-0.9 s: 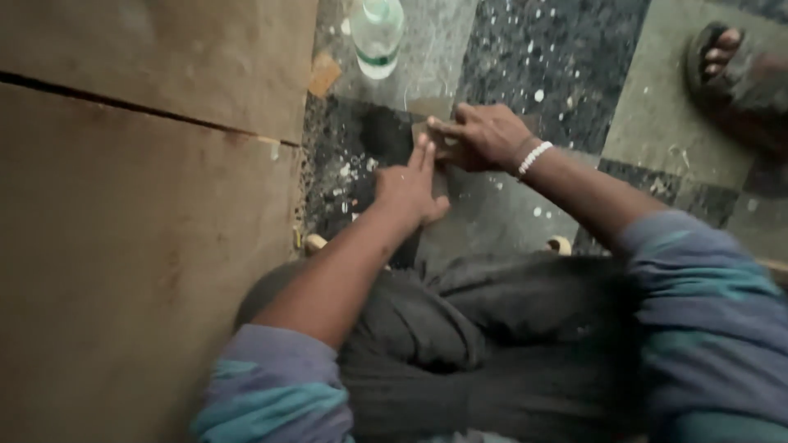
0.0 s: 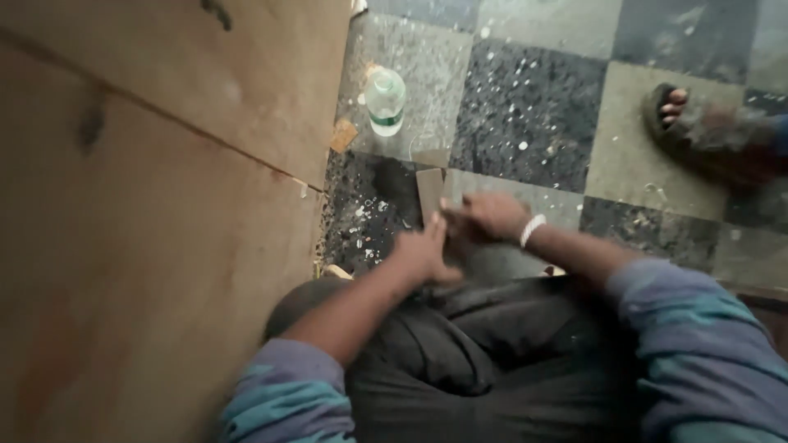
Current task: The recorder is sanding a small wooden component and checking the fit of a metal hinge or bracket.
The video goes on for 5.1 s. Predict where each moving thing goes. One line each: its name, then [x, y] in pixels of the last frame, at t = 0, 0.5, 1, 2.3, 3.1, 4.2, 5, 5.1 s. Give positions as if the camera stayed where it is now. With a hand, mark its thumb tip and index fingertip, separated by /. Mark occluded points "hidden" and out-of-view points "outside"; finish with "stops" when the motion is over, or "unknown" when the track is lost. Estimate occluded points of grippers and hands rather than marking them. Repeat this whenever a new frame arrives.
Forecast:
flat slotted metal blade: [463, 225] [519, 226] [501, 213] [496, 208] [505, 226] stops
left hand: [458, 278]/[436, 218] [482, 217]/[474, 200] [471, 168]/[475, 170] [462, 170]/[468, 180] [467, 183]/[480, 192] [467, 189]/[488, 182] [469, 200]/[497, 182] [471, 202]/[497, 183]
right hand: [458, 230]/[444, 205] [501, 237]/[482, 220] [496, 208]/[480, 201] [500, 213]/[496, 210] [507, 226]/[501, 230] [499, 227]/[496, 232] [504, 226]/[507, 232] [505, 226]/[508, 233]

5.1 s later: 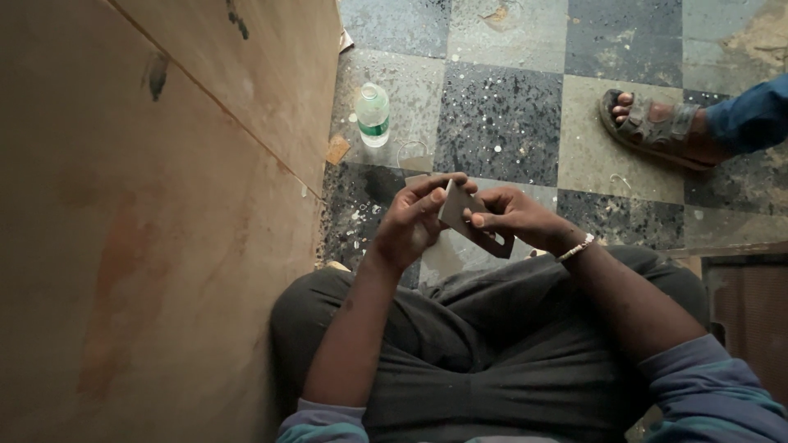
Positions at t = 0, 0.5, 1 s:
right hand: [474, 218]/[479, 227] [472, 236]/[471, 224] [472, 236]/[471, 226]

